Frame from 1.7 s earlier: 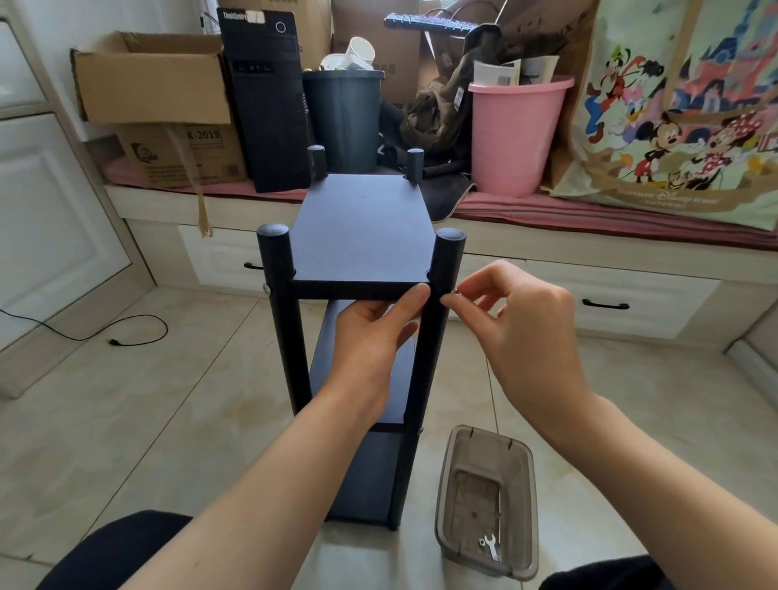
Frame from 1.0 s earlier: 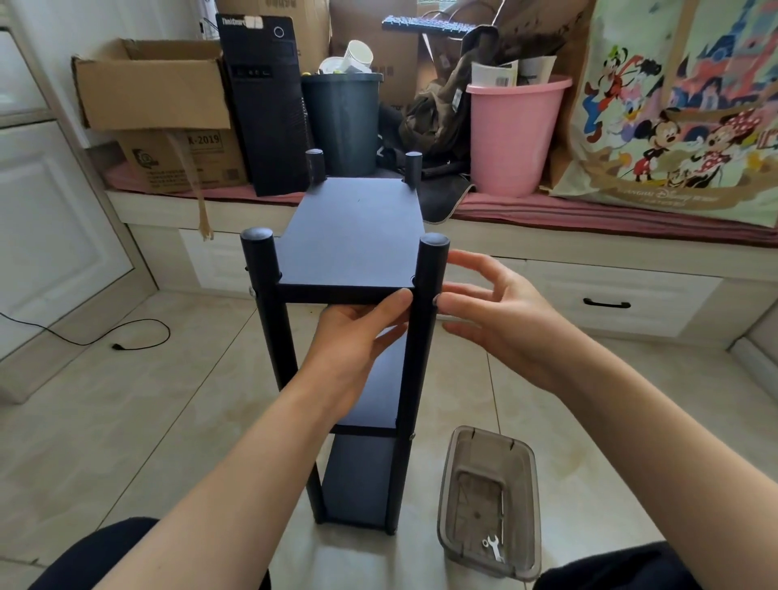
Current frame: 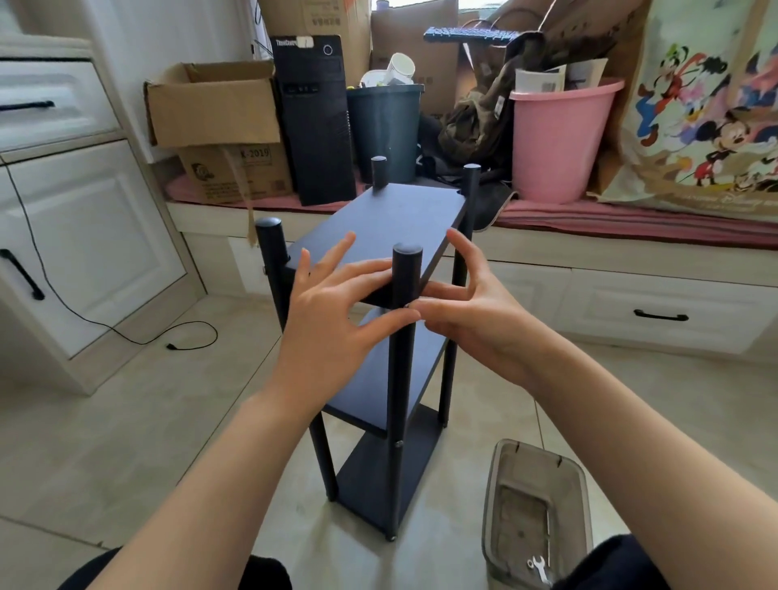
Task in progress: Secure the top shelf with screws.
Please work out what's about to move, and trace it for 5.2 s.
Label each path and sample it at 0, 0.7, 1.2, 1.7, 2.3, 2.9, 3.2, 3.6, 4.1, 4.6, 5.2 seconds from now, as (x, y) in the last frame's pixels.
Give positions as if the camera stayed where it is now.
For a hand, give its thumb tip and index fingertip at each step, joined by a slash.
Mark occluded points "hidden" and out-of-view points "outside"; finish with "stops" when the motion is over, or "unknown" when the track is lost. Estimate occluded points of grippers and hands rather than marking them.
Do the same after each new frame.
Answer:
black three-tier shelf rack: (379, 359) (379, 360) (392, 359) (423, 351) (447, 347) (436, 350) (413, 369) (399, 379) (339, 349) (275, 348) (298, 396)
left hand: (416, 303)/(401, 261) (420, 302)/(403, 259) (409, 301)/(404, 263) (435, 299)/(424, 272) (453, 294)/(431, 283) (455, 296)/(438, 279) (461, 298)/(442, 274) (459, 291)/(449, 267) (342, 252)/(339, 223) (186, 263)/(192, 260) (184, 441)/(191, 433)
right hand: (407, 309)/(442, 227) (421, 264)/(397, 285) (435, 285)/(418, 303) (525, 487)/(523, 499) (537, 552)/(527, 544) (539, 524)/(531, 525) (506, 458)/(514, 467) (460, 327)/(450, 346) (379, 314)/(364, 333) (290, 330)/(284, 346) (295, 396)/(293, 411)

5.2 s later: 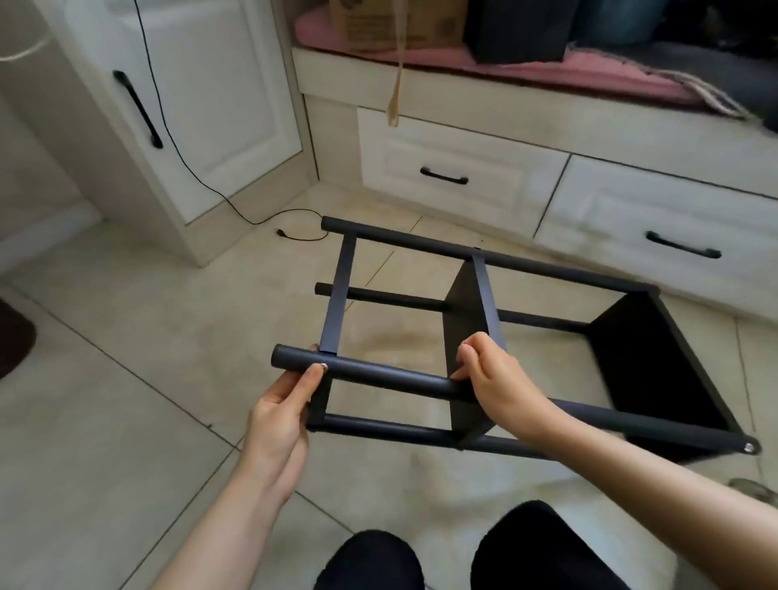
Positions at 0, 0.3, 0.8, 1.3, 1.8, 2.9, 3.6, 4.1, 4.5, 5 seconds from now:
black three-tier shelf rack: (472, 347) (473, 361) (461, 368) (457, 370) (460, 377) stops
silver screw: (325, 366) (334, 415) (334, 462) (336, 478) (337, 494) stops
small metal nut: hidden hidden (390, 424) hidden hidden (360, 442) (360, 465) (348, 477) hidden hidden
left hand: (318, 370)/(323, 359) (327, 418)/(335, 399) (341, 467)/(336, 450) (340, 481)/(329, 438) (335, 495)/(338, 434) (340, 498)/(351, 464) (341, 492)/(357, 445) (342, 492)/(350, 426) stops
right hand: (462, 344)/(456, 363) (432, 368)/(431, 382) (388, 424)/(389, 429) (342, 408)/(344, 428) (331, 421)/(353, 446) (357, 435)/(363, 463) (363, 456)/(357, 451) (345, 463)/(343, 461) (342, 478)/(345, 476) (339, 477)/(339, 483)

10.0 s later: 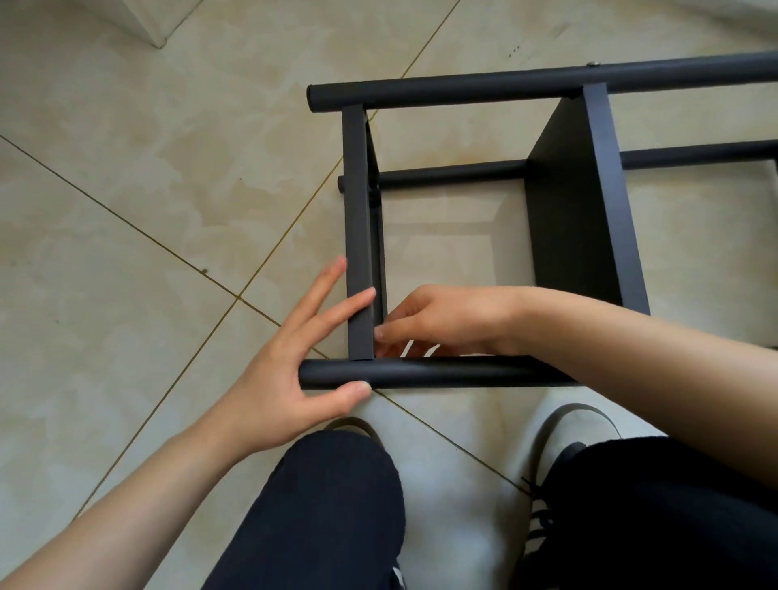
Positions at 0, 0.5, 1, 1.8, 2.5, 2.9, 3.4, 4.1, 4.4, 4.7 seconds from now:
black three-tier shelf rack: (580, 219) (598, 243) (631, 231) hidden hidden hidden hidden hidden hidden hidden
silver screw: (367, 386) (363, 374) (363, 349) hidden hidden hidden hidden hidden hidden hidden
left hand: (368, 382)/(376, 290) (377, 383)/(353, 331) (352, 341)/(353, 311) unknown
right hand: (369, 334)/(374, 362) (427, 376)/(414, 358) (444, 329)/(469, 343) unknown

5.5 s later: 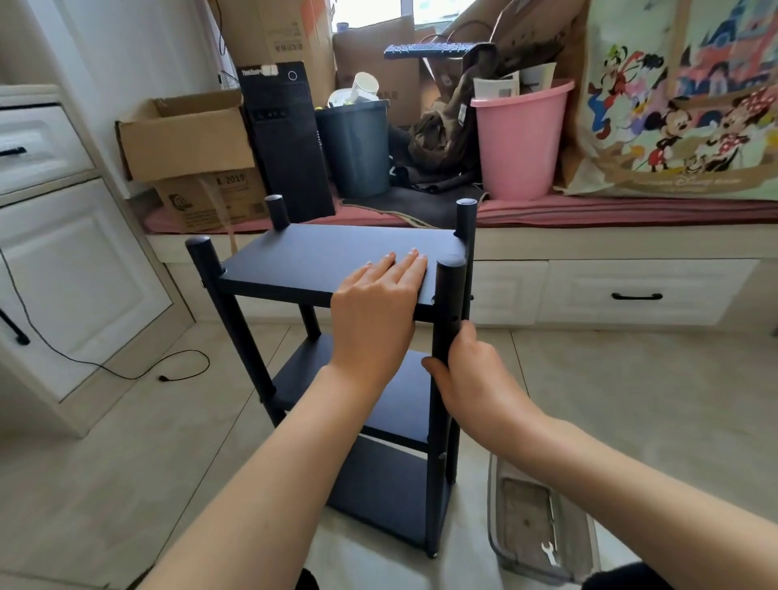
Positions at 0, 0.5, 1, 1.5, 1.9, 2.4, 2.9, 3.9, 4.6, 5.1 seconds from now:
black three-tier shelf rack: (365, 389) (364, 387) (379, 385) (371, 385) (383, 381) (369, 368) (367, 372) (364, 378) (359, 378) (356, 375)
left hand: (396, 295)/(409, 261) (396, 300)/(408, 263) (408, 305)/(422, 266) (460, 332)/(443, 283) (403, 328)/(402, 287) (327, 308)/(278, 202) (375, 307)/(385, 255) (344, 295)/(353, 318) (329, 277)/(330, 276) (377, 285)/(387, 288)
right hand: (424, 352)/(441, 344) (424, 344)/(444, 335) (482, 291)/(489, 277) (451, 286)/(453, 271) (448, 304)/(456, 288) (415, 335)/(417, 319) (399, 341)/(403, 326) (385, 343)/(404, 337) (383, 344)/(402, 340) (382, 343)/(391, 330)

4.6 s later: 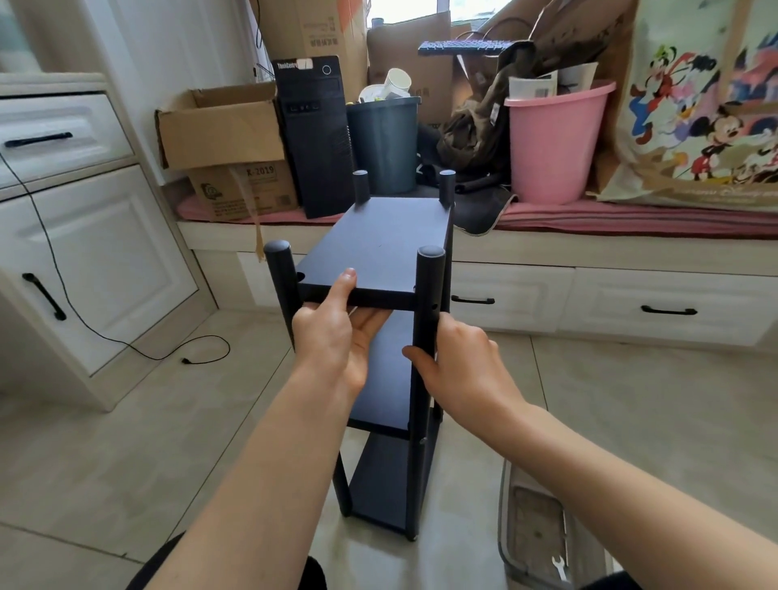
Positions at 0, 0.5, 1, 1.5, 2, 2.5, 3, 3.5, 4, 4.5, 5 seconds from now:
black three-tier shelf rack: (379, 375) (377, 371) (394, 377) (434, 376) (453, 362) (454, 361) (464, 358) (443, 367) (436, 383) (431, 384) (430, 387)
silver screw: hidden hidden hidden hidden hidden hidden hidden hidden (548, 308) (525, 326) (523, 326)
left hand: (355, 272)/(356, 271) (403, 283)/(412, 286) (424, 286)/(426, 283) (468, 296)/(479, 300) (478, 297)/(470, 286) (478, 293)/(464, 285) (487, 297)/(470, 296) (483, 302)/(473, 291) (486, 309)/(465, 282) (484, 309)/(471, 280) (480, 309)/(472, 286)
right hand: (405, 342)/(424, 339) (404, 342)/(414, 329) (480, 399)/(480, 380) (562, 527)/(563, 529) (551, 524)/(550, 524) (541, 499)/(542, 501) (535, 500)/(531, 482) (534, 465)/(528, 461) (561, 308)/(560, 344) (538, 320)/(569, 365) (535, 321)/(557, 364)

